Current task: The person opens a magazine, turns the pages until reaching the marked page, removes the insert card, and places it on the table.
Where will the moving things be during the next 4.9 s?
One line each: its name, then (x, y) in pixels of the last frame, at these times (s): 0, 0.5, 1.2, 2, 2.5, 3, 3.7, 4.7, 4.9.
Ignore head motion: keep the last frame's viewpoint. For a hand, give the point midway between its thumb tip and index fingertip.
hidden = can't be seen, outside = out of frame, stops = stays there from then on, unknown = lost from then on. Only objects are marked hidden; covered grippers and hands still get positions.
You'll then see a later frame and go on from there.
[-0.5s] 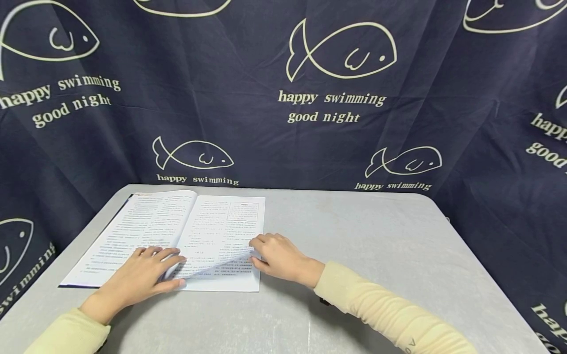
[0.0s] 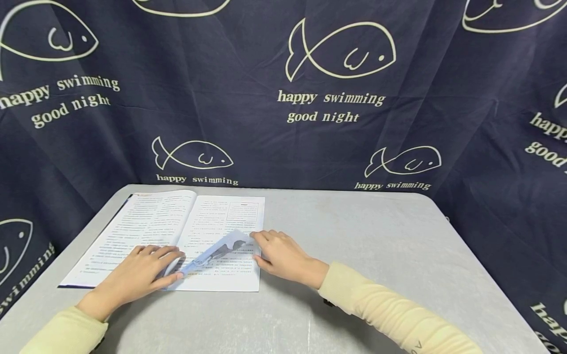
left hand: (187, 267) (185, 259) (182, 252) (186, 255) (187, 259) (186, 254) (183, 257) (179, 258) (178, 259)
right hand: (257, 247) (256, 251) (253, 267) (254, 277) stops

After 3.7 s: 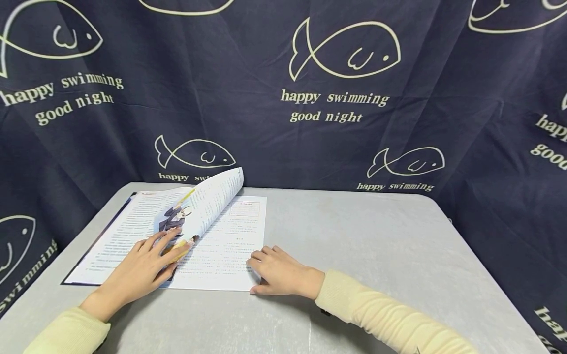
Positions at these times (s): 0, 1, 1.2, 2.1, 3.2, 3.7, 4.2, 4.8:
left hand: (185, 256) (180, 257) (179, 257) (179, 258) (192, 273) (193, 274) (191, 271) (189, 261)
right hand: (253, 280) (254, 279) (255, 278) (259, 272) (257, 261) (255, 257) (255, 249) (259, 244)

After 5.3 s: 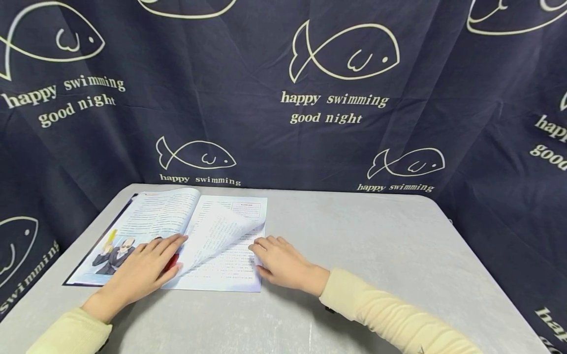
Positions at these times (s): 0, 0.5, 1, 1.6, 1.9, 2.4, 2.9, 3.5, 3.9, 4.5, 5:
left hand: (186, 253) (186, 250) (188, 253) (189, 258) (187, 254) (186, 254) (187, 256) (182, 255) (179, 260) (182, 264) (189, 273)
right hand: (258, 259) (256, 270) (255, 278) (254, 283) (253, 284) (254, 285) (254, 285) (255, 285) (254, 285) (255, 284) (256, 280)

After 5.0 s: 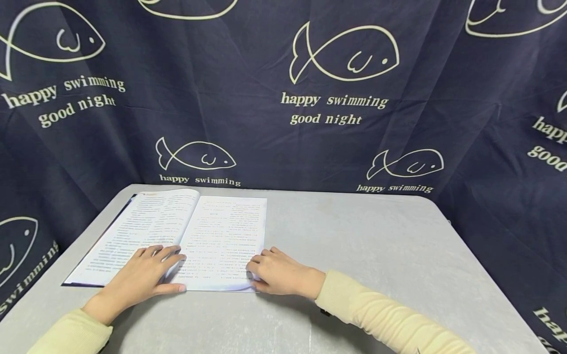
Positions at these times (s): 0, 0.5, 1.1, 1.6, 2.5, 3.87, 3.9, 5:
left hand: (189, 273) (190, 275) (192, 276) (192, 273) (190, 263) (182, 250) (183, 251) (185, 257)
right hand: (256, 280) (259, 275) (253, 261) (252, 257) (258, 246) (256, 283) stops

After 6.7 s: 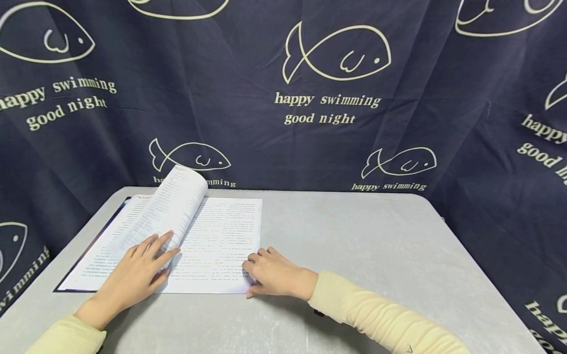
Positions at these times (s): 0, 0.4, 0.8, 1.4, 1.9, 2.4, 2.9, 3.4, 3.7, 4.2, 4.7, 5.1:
left hand: (177, 261) (174, 264) (178, 266) (185, 273) (186, 278) (187, 279) (186, 276) (185, 273) (184, 268) (182, 258) (177, 252) (178, 253)
right hand: (252, 286) (252, 286) (252, 286) (253, 282) (253, 275) (249, 263) (248, 260) (248, 249) (250, 244) (250, 249) (249, 263) (249, 272)

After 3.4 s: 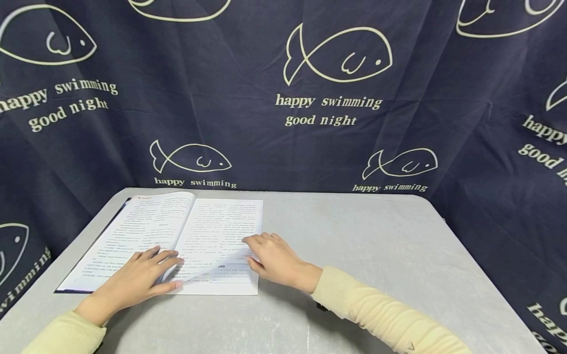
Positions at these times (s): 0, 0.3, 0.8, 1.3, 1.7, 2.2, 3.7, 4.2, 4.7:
left hand: (186, 274) (185, 270) (183, 259) (178, 254) (179, 254) (182, 258) stops
right hand: (249, 250) (251, 245) (251, 250) (250, 264) (250, 273) (251, 281) (252, 287) (252, 284) (253, 282)

